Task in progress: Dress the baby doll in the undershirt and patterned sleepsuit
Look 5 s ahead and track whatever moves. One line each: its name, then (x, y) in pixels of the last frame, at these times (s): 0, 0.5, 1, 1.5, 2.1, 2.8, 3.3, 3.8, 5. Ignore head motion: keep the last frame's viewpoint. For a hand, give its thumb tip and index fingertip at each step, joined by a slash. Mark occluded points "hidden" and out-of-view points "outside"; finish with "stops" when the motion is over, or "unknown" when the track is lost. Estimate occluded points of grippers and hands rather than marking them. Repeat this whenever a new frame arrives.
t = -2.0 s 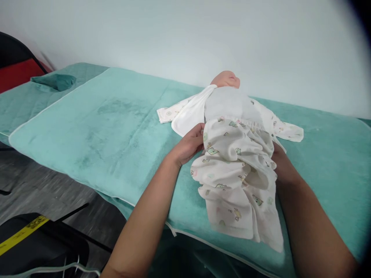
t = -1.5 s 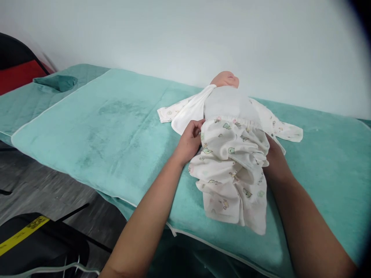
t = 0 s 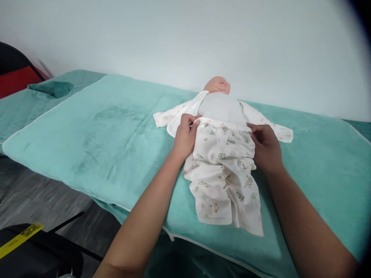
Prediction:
white patterned baby pants: (224, 168) (221, 165) (217, 162) (219, 163) (216, 160) (217, 157) (223, 158) (223, 158) (218, 157)
baby doll: (221, 114) (221, 114) (221, 114) (221, 114) (221, 114) (221, 110) (225, 108) stops
left hand: (199, 120)/(196, 122) (200, 113)/(200, 115) (205, 94)/(204, 95) (201, 98)/(199, 100) (200, 104)/(199, 104) (204, 130)/(203, 126) (204, 125)/(205, 121) (205, 123)/(206, 117) (207, 123)/(205, 118)
right hand: (246, 131)/(251, 132) (242, 116)/(242, 118) (231, 113)/(234, 110) (236, 101)/(242, 105) (234, 107)/(238, 105) (238, 124)/(237, 130) (240, 122)/(232, 123) (242, 125)/(232, 121) (236, 126)/(229, 117)

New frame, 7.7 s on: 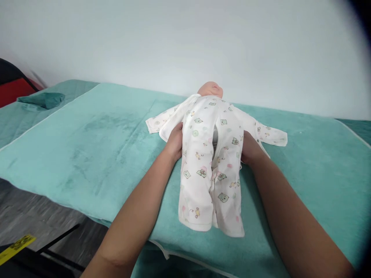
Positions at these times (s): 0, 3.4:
left hand: (195, 127)/(195, 121) (201, 132)/(200, 124)
right hand: (225, 134)/(221, 131) (236, 127)/(233, 124)

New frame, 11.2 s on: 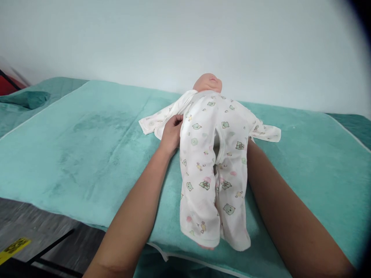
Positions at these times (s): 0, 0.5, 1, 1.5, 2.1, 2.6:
white patterned baby pants: (215, 164) (212, 166) (208, 165) (208, 166) (209, 163) (207, 162)
left hand: (187, 121)/(187, 122) (185, 121)/(184, 122) (180, 113)/(181, 108) (192, 104)/(190, 109) (193, 95)/(189, 99) (185, 113)/(189, 111)

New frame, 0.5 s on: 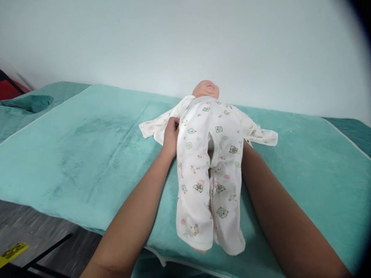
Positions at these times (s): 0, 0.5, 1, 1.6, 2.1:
left hand: (183, 125)/(182, 127) (178, 118)/(179, 113) (190, 109)/(188, 114) (191, 100)/(187, 104) (184, 118)/(187, 115)

